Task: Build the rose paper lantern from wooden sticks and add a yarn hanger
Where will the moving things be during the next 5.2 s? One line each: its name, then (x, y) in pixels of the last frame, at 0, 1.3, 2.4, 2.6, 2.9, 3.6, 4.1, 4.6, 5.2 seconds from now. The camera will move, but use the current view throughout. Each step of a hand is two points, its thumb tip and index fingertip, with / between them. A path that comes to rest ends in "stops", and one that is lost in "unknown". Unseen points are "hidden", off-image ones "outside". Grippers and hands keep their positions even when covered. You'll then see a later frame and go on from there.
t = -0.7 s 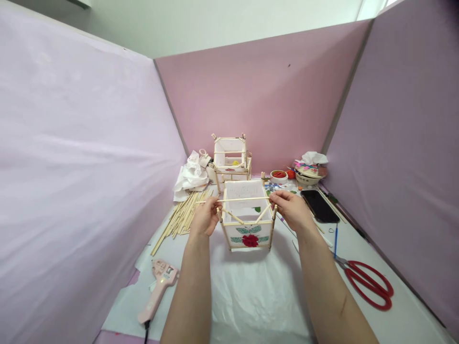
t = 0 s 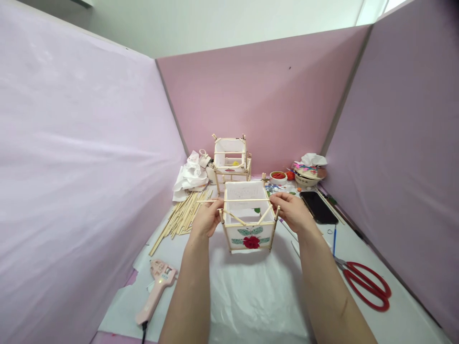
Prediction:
left hand: (227, 201)/(225, 202) (223, 207)/(219, 212) stops

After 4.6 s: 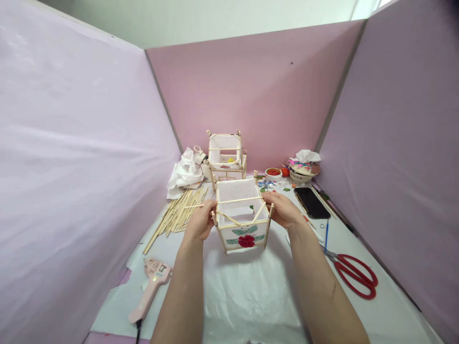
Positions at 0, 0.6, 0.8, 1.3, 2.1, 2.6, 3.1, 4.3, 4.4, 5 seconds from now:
left hand: (218, 203)/(214, 208) (219, 202)/(215, 207) (219, 202)/(216, 207) (216, 199)/(214, 207) (222, 260)/(218, 243) (222, 263)/(218, 245) (224, 262)/(220, 246) (189, 259)/(192, 243) (182, 232)/(190, 216) (213, 202)/(219, 197)
right hand: (260, 195)/(262, 200) (260, 196)/(262, 200) (261, 194)/(261, 199) (263, 192)/(262, 198) (281, 230)/(278, 225) (271, 253)/(267, 243) (274, 255)/(267, 247) (291, 236)/(284, 226) (292, 219)/(287, 211) (264, 197)/(262, 199)

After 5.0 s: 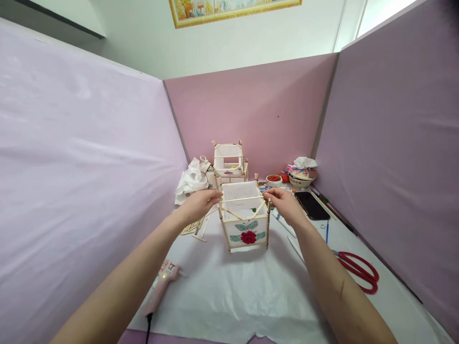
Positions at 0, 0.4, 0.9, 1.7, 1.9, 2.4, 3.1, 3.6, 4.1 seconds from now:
left hand: (219, 199)/(224, 196) (221, 199)/(225, 198) (222, 199)/(226, 196) (219, 202)/(221, 204) stops

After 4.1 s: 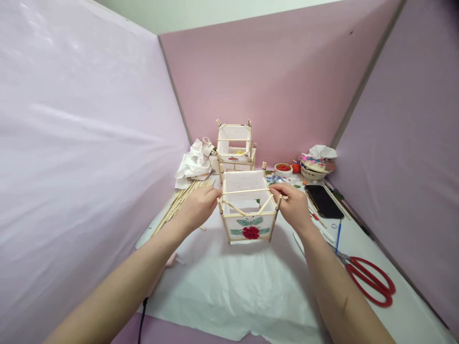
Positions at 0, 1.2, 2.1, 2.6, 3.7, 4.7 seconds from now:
long wooden stick: (237, 192) (237, 191) (238, 190) (238, 190) (157, 186) (264, 290)
red-handled scissors: (361, 272) (361, 272) (361, 272) (361, 272) (361, 272) outside
left hand: (217, 196)/(221, 195) (217, 196)/(222, 196) (218, 196)/(223, 194) (217, 196)/(224, 194) (199, 246)/(201, 236) (253, 325)/(249, 318)
right hand: (274, 191)/(269, 190) (275, 193)/(268, 190) (279, 193)/(268, 189) (280, 199)/(265, 187) (367, 209)/(356, 197) outside

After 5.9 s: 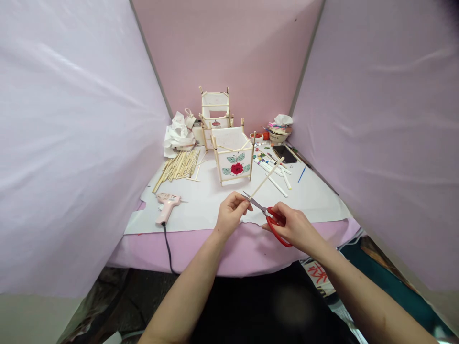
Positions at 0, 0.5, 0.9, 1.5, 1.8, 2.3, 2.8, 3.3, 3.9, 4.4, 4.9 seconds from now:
long wooden stick: (263, 183) (264, 185) (265, 186) (267, 184) (266, 185) (268, 185) (268, 182) (255, 172) (261, 190) (253, 206) (253, 212)
red-handled scissors: (271, 217) (271, 217) (273, 218) (276, 220) (279, 222) (283, 224) (283, 222) (300, 215) (302, 184) stops
left hand: (249, 201)/(246, 204) (251, 202)/(248, 204) (252, 202)/(250, 205) (254, 203)/(258, 210) (257, 205)/(260, 215) (259, 207)/(261, 215) (258, 205)/(261, 212) (252, 204)/(257, 212) (247, 202)/(250, 205) (252, 207)/(250, 212) (253, 214)/(251, 223)
right hand: (264, 224)/(274, 219) (265, 223)/(276, 220) (266, 221)/(278, 221) (271, 222)/(282, 222) (273, 225)/(285, 224) (276, 228)/(290, 227) (275, 225)/(289, 226) (290, 218)/(302, 215) (305, 188)/(311, 187) (259, 207)/(259, 209) (261, 214)/(260, 220)

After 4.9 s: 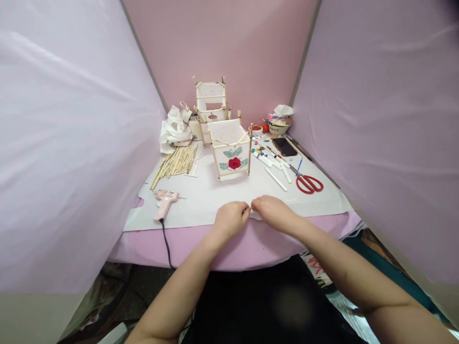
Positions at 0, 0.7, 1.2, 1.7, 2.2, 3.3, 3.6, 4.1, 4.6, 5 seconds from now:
long wooden stick: (252, 207) (254, 182) (254, 182) (254, 182) (254, 182) (204, 152) (217, 155) (210, 167) (209, 174) (209, 176)
short wooden stick offcut: hidden (260, 222) (341, 254) (324, 224) (212, 197) hidden hidden hidden hidden hidden
pink hot glue gun: (166, 202) (166, 202) (166, 202) (166, 202) (166, 202) (166, 202) (165, 197) (169, 182) (174, 186) (176, 186)
left hand: (250, 210)/(249, 219) (258, 223)/(253, 206) (267, 229)/(267, 222) (262, 227)/(262, 224) (209, 188)/(214, 195) (171, 208)/(151, 204) (169, 197)/(164, 199) (167, 183)/(179, 179) (174, 183)/(189, 184) (178, 182)/(191, 188)
right hand: (259, 210)/(258, 216) (262, 220)/(252, 221) (350, 239)/(354, 253) (344, 228)/(337, 223) (247, 197)/(240, 190) (210, 151)/(207, 157) (214, 148)/(214, 156) (204, 163)/(209, 168) (203, 172)/(208, 173) (203, 174)/(208, 174)

